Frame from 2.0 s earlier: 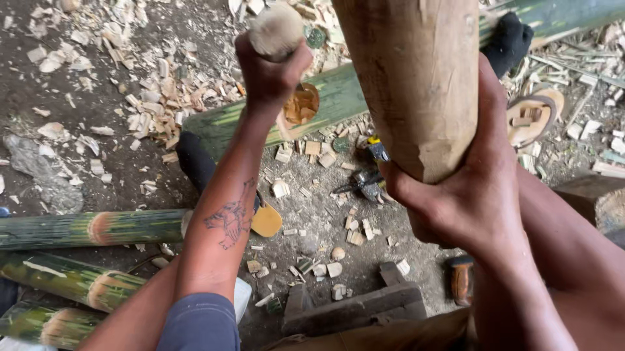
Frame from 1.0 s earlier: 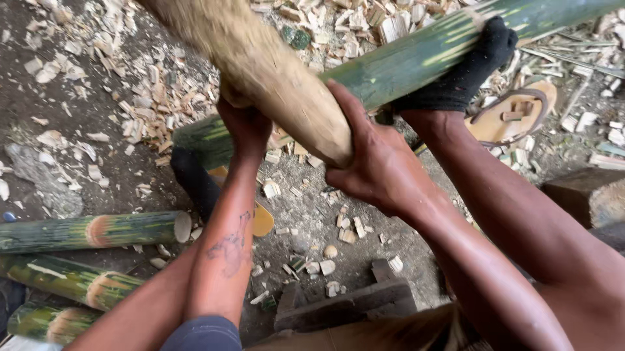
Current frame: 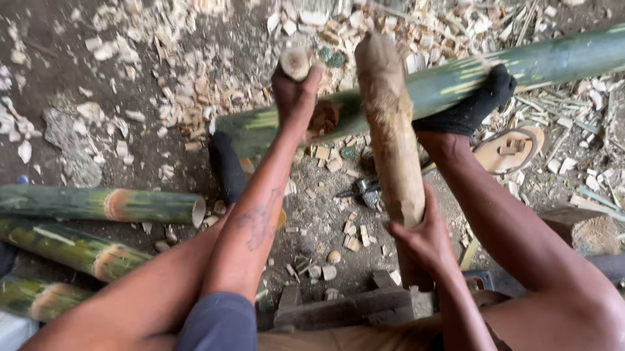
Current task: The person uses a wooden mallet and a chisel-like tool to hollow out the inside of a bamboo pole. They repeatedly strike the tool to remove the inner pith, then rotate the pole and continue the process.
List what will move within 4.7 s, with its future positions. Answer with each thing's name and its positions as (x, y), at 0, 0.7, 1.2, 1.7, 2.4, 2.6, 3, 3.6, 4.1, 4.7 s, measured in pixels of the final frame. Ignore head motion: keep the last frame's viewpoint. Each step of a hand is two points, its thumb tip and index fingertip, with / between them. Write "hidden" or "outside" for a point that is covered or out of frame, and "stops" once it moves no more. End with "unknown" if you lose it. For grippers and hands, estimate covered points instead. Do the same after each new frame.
wooden log mallet: (393, 146) (322, 87) (312, 88) (419, 91) (342, 79) (331, 73) (385, 92) (334, 75) (355, 109) (398, 108)
wooden-handled chisel: (298, 68) (292, 102) (292, 87) (292, 70) hidden hidden hidden hidden hidden (290, 90)
left hand: (315, 69)/(311, 65) (312, 98)/(304, 89) (314, 91)/(308, 87) (316, 68)/(310, 63) (315, 83)/(310, 89) (323, 77)/(315, 79) (344, 83)/(338, 83) (313, 95)/(297, 84) (324, 78)/(325, 67) (312, 91)/(307, 83)
right hand: (386, 227)/(423, 180) (372, 184)/(389, 107) (382, 182)/(379, 112) (412, 194)/(471, 108) (392, 184)/(421, 95) (371, 161)/(387, 71) (391, 187)/(434, 104) (379, 169)/(403, 72) (400, 212)/(422, 133) (403, 200)/(446, 124)

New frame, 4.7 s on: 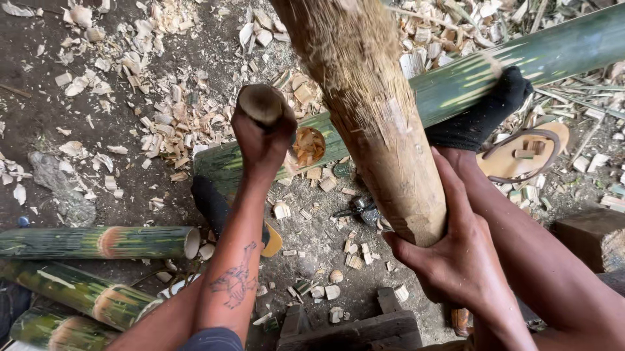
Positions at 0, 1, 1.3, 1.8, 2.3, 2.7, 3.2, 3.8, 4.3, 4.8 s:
wooden log mallet: (379, 132) (323, 127) (429, 134) (414, 135) (408, 154) (371, 123) (388, 96) (317, 131) (306, 133) (307, 148)
wooden-handled chisel: (264, 110) (291, 126) (293, 132) (289, 160) (259, 99) (291, 114) (278, 118) hidden hidden hidden
left hand: (289, 108)/(281, 101) (327, 110)/(308, 97) (317, 132)/(301, 118) (317, 130)/(302, 117) (268, 78)/(241, 64) (315, 124)/(300, 107) (310, 118)/(292, 108) (330, 144)/(314, 113) (329, 139)/(322, 111) (316, 134)/(314, 132)
right hand: (390, 236)/(435, 149) (368, 229)/(386, 145) (410, 238)/(472, 162) (401, 238)/(449, 173) (393, 233)/(441, 167) (385, 222)/(419, 143) (391, 188)/(426, 98) (404, 236)/(410, 132) (391, 245)/(399, 154) (367, 258)/(387, 157)

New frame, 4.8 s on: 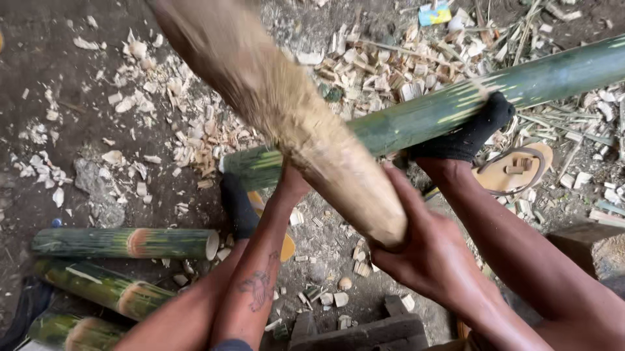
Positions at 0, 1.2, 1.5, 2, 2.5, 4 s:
wooden log mallet: (322, 151) (415, 157) (459, 149) (471, 146) (386, 152) (383, 150)
wooden-handled chisel: hidden (322, 119) (341, 139) (338, 152) (345, 155) (341, 125)
left hand: (323, 157)/(322, 155) (340, 123)/(330, 109) (347, 158)/(349, 142) (342, 168)/(341, 150) (352, 151)/(342, 147) (354, 142)/(347, 125)
right hand: (371, 246)/(386, 157) (410, 243)/(454, 175) (423, 247)/(481, 177) (403, 231)/(456, 168) (381, 231)/(419, 172) (381, 228)/(420, 167)

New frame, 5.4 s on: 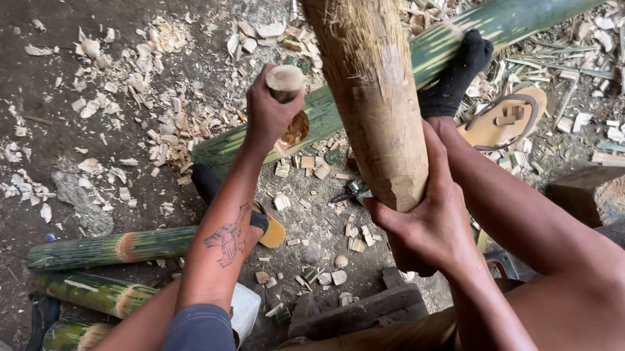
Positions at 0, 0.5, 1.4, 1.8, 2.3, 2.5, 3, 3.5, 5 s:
wooden log mallet: (379, 112) (342, 94) (269, 87) (350, 109) (293, 86) (312, 99) (224, 139) (134, 200) (416, 159)
wooden-handled chisel: (285, 88) (257, 88) (271, 90) (276, 91) (270, 84) (291, 106) (150, 62) (177, 195) hidden
left hand: (305, 93)/(287, 70) (280, 87)/(273, 72) (307, 96)/(285, 70) (297, 88)/(286, 81) (286, 76)/(282, 74) (298, 106)/(302, 98) (168, 96)/(152, 58) (206, 198)/(202, 180) outside
right hand: (371, 199)/(420, 118) (357, 193)/(399, 97) (343, 171)/(339, 89) (374, 200)/(401, 112) (349, 161)/(359, 70) (350, 183)/(367, 105) (275, 214)/(284, 148) (202, 240)/(195, 180) outside

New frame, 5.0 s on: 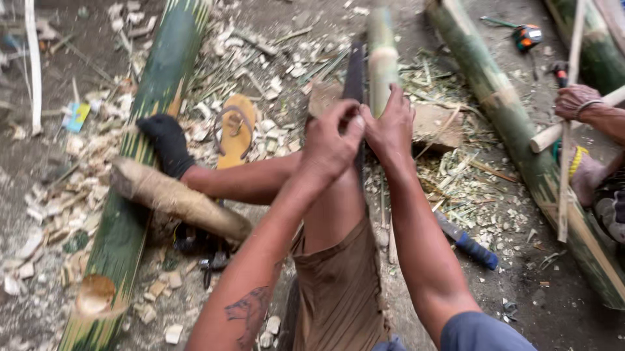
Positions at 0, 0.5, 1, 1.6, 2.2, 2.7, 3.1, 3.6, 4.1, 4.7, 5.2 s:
wooden log mallet: (181, 202) (181, 202) (181, 202) (210, 173) (7, 204) outside outside outside (177, 218) (208, 199) (208, 199)
short green bamboo tube: (383, 60) (368, 33) outside outside outside outside outside outside outside stops
left hand: (354, 120)/(351, 105) (316, 93)/(308, 85) outside outside outside (18, 251)/outside (22, 239)/outside (26, 245)/outside (158, 241)/(151, 245) (210, 205)/(210, 197) (284, 122)/(286, 109)
right hand: (362, 113)/(394, 84) (384, 127)/(370, 118) (173, 312)/(146, 244) (246, 216)/(250, 176) (85, 289)/(52, 183) outside outside (13, 300)/outside (208, 259)/(204, 200) (272, 180)/(263, 162) (329, 154)/(329, 153)

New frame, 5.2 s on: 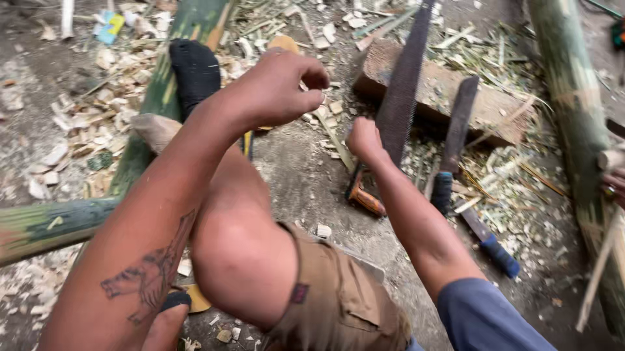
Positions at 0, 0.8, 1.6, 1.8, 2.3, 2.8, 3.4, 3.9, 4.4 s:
short green bamboo tube: (29, 232) outside (55, 234) outside outside outside outside outside outside
small thin marking tool: hidden hidden (130, 153) (144, 165) (122, 161) (139, 175) (141, 186) (142, 195) (146, 186)
left hand: (316, 94)/(320, 79) (34, 209)/outside (97, 241)/(21, 224) outside outside (4, 165)/outside (52, 172)/outside (46, 173)/outside (43, 174)/outside
right hand: (353, 132)/(353, 130) (76, 138)/(74, 132) (131, 157)/(133, 154) (147, 165)/(146, 161) (126, 163)/(125, 160) (138, 177)/(136, 175) (135, 206)/(139, 203) (141, 196)/(141, 195) (148, 183)/(148, 184)

